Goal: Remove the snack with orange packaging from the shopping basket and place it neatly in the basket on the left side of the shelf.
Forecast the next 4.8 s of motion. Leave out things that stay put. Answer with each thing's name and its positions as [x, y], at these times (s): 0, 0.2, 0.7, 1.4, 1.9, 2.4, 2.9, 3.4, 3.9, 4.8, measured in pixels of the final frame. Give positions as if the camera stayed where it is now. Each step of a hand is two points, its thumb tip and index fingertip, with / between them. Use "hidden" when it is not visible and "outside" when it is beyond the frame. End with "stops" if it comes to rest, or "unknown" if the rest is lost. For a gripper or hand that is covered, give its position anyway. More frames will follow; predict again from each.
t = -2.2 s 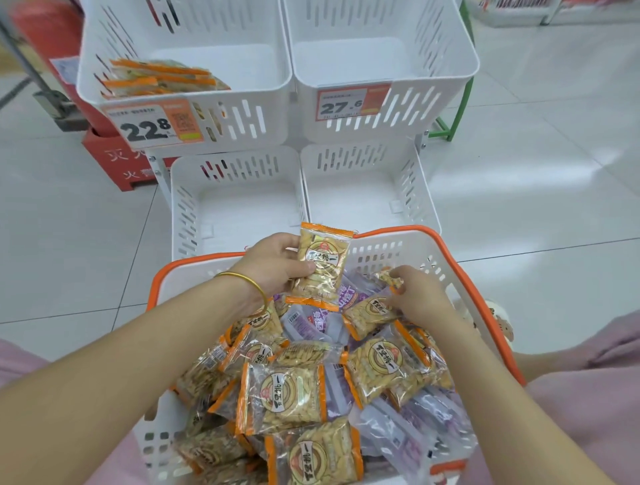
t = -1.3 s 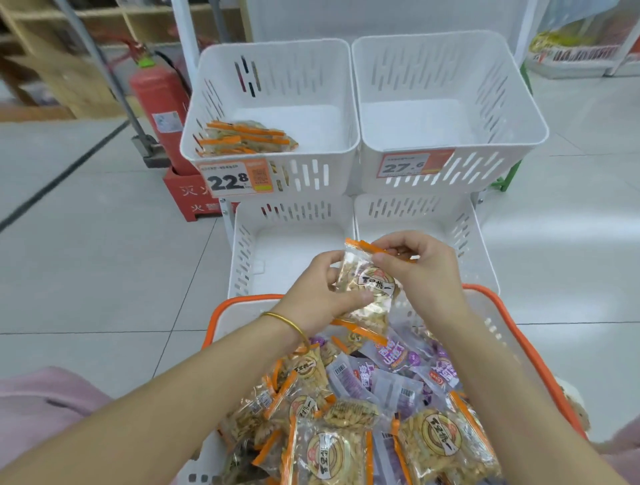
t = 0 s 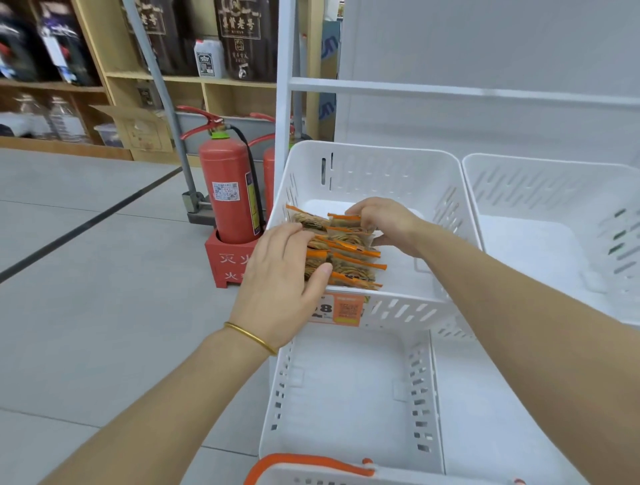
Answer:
orange-edged snack packets, pair: hidden hidden outside outside outside outside [362, 175] [317, 203] [305, 202] [317, 214]
left hand: [328, 261]/[312, 232] [326, 260]/[314, 231] [352, 472]/[339, 412] outside outside/[370, 483] outside/[399, 457] [337, 262]/[302, 215] [323, 260]/[297, 233] [325, 268]/[296, 221] outside/[291, 459]
right hand: [368, 230]/[348, 226] [366, 228]/[357, 220] outside/[417, 482] outside outside outside/[425, 427] [366, 170]/[371, 149] [308, 205]/[308, 192] [286, 204]/[304, 186] outside

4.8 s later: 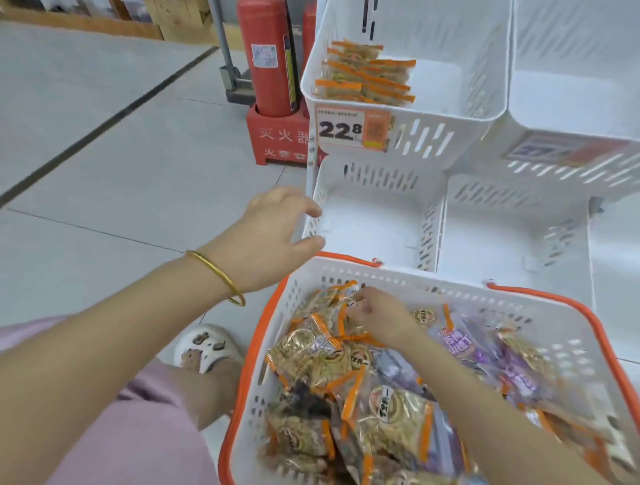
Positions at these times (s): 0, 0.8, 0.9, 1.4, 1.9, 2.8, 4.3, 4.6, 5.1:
orange-edged snack packet: [330, 300] [330, 311] [347, 306] [415, 279] [392, 235] [395, 239] [394, 34] [387, 51] [391, 48]
orange-edged snack packet: hidden [331, 337] [353, 331] [427, 286] [442, 285] [457, 266] [397, 39] [388, 55] [390, 54]
left hand: [323, 233]/[325, 204] [343, 255]/[346, 225] [351, 274]/[356, 234] [412, 290]/[420, 263] [388, 253]/[383, 231] [403, 228]/[393, 218] [373, 86]/[364, 80] [370, 86]/[363, 78] [366, 77]/[358, 74]
right hand: [344, 306]/[353, 294] [335, 318]/[343, 298] [354, 308]/[363, 292] [440, 262]/[419, 272] [450, 271]/[450, 267] [475, 260]/[479, 255] [404, 43]/[405, 23] [407, 43]/[386, 44] [435, 19]/outside

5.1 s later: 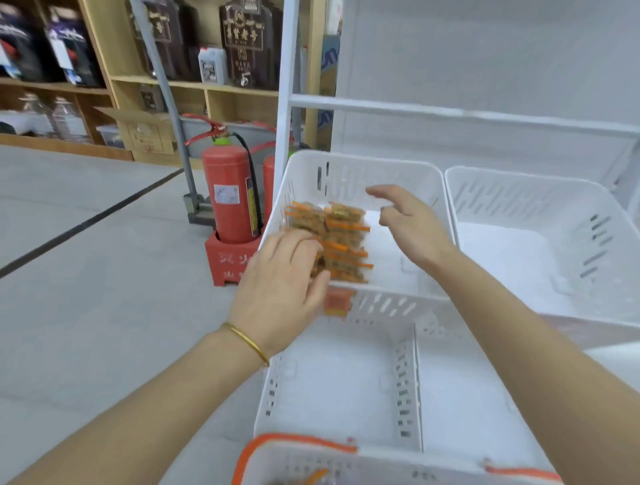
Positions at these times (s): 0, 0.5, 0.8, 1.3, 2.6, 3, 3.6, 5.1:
orange-edged snack packets, pair: hidden outside outside outside outside [435, 449] [325, 177] [330, 204]
left hand: [325, 271]/[316, 259] outside outside outside outside/[398, 474] [419, 472]/[395, 383] [331, 245]/[317, 238] outside
right hand: [385, 210]/[365, 186] outside outside outside outside [440, 471]/[413, 387] [325, 177]/[334, 173] outside

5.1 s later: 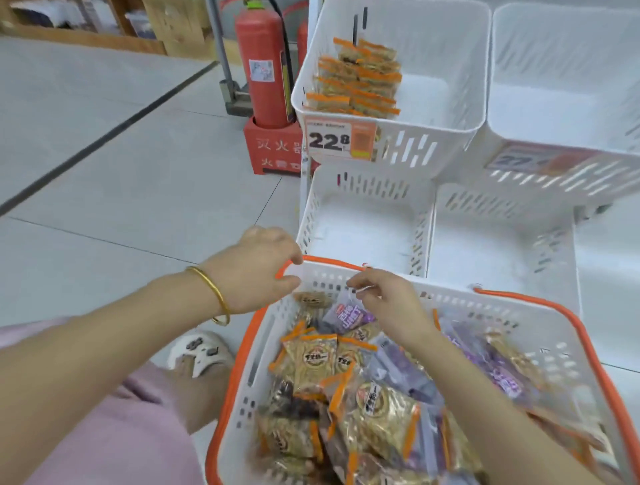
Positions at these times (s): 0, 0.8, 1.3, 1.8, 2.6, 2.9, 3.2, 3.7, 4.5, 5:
orange-edged snack packet: [313, 300] [312, 286] [306, 279] [328, 261] [387, 49] [403, 1] [357, 10] [350, 21] [352, 33] [352, 33]
orange-edged snack packet: [315, 363] [315, 363] [312, 372] [366, 279] [407, 63] [412, 6] [368, 15] [371, 18] [377, 46] [382, 48]
left hand: [305, 275]/[306, 260] [318, 290]/[302, 250] [310, 277]/[302, 263] [329, 241]/[322, 241] [396, 78]/[374, 41] [366, 87]/[358, 69] [363, 81]/[357, 74] [359, 89]/[356, 75] [355, 80]/[353, 62] [355, 81]/[355, 58]
right hand: [367, 294]/[347, 285] [335, 284]/[325, 276] [314, 352]/[330, 347] [378, 262]/[387, 251] [405, 63]/[413, 43] outside outside outside [381, 39]/[376, 35] [380, 30]/[378, 45]

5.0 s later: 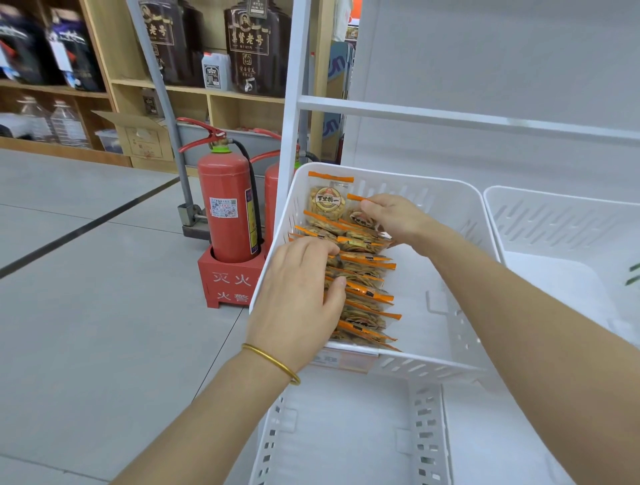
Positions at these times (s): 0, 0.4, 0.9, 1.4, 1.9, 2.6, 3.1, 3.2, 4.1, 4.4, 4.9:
orange-edged snack packet: [328, 197] [337, 208] [335, 203] stops
orange-edged snack packet: [364, 217] [369, 221] [375, 226] [365, 218] [361, 217] [377, 229] stops
orange-edged snack packets, pair: hidden hidden hidden hidden hidden outside outside outside outside outside [548, 407]
left hand: [340, 274]/[339, 245] [338, 273]/[338, 249] [339, 272]/[338, 247] [341, 270]/[340, 245] [340, 261]/[338, 235] outside outside outside outside outside [456, 443]/[411, 314]
right hand: [361, 200]/[357, 209] [348, 204]/[340, 189] [386, 205]/[383, 180] [375, 210]/[364, 209] [372, 208]/[371, 200] outside outside outside outside outside [522, 365]/[560, 349]

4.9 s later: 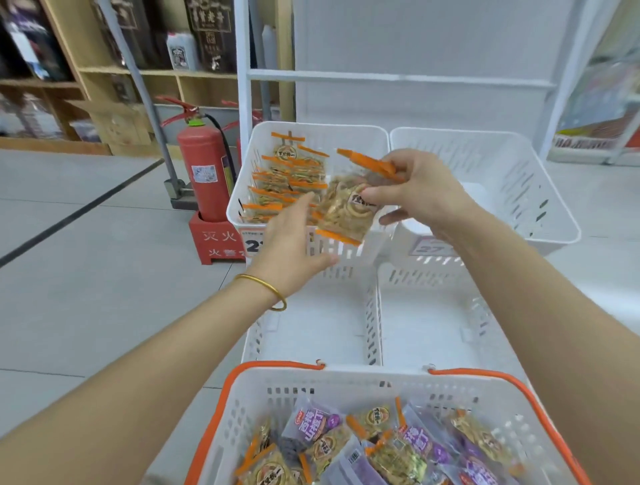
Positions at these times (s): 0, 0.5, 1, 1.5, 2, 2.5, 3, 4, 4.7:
orange-edged snack packets, pair: [354, 202] [341, 227] [341, 219] stops
orange-edged snack packet: [376, 419] [376, 419] [376, 419] [376, 419] [377, 417] [388, 393] [385, 373] [392, 352] [378, 339]
orange-edged snack packet: [398, 460] [398, 460] [398, 460] [398, 460] [398, 460] [423, 449] [474, 392] [415, 362] [402, 324]
left hand: [340, 253]/[317, 193] [312, 259]/[307, 207] [306, 325]/[311, 281] [312, 428]/[322, 385] [345, 428]/[353, 390] [379, 386]/[366, 333] [379, 357]/[371, 364] [402, 332]/[403, 333] [378, 306]/[385, 309]
right hand: [361, 200]/[372, 186] [350, 227]/[350, 227] [372, 294]/[346, 278] [391, 405]/[406, 404] [394, 411]/[406, 407] [406, 382]/[416, 388] [444, 341]/[440, 362] [411, 332]/[414, 307] [413, 336]/[428, 343]

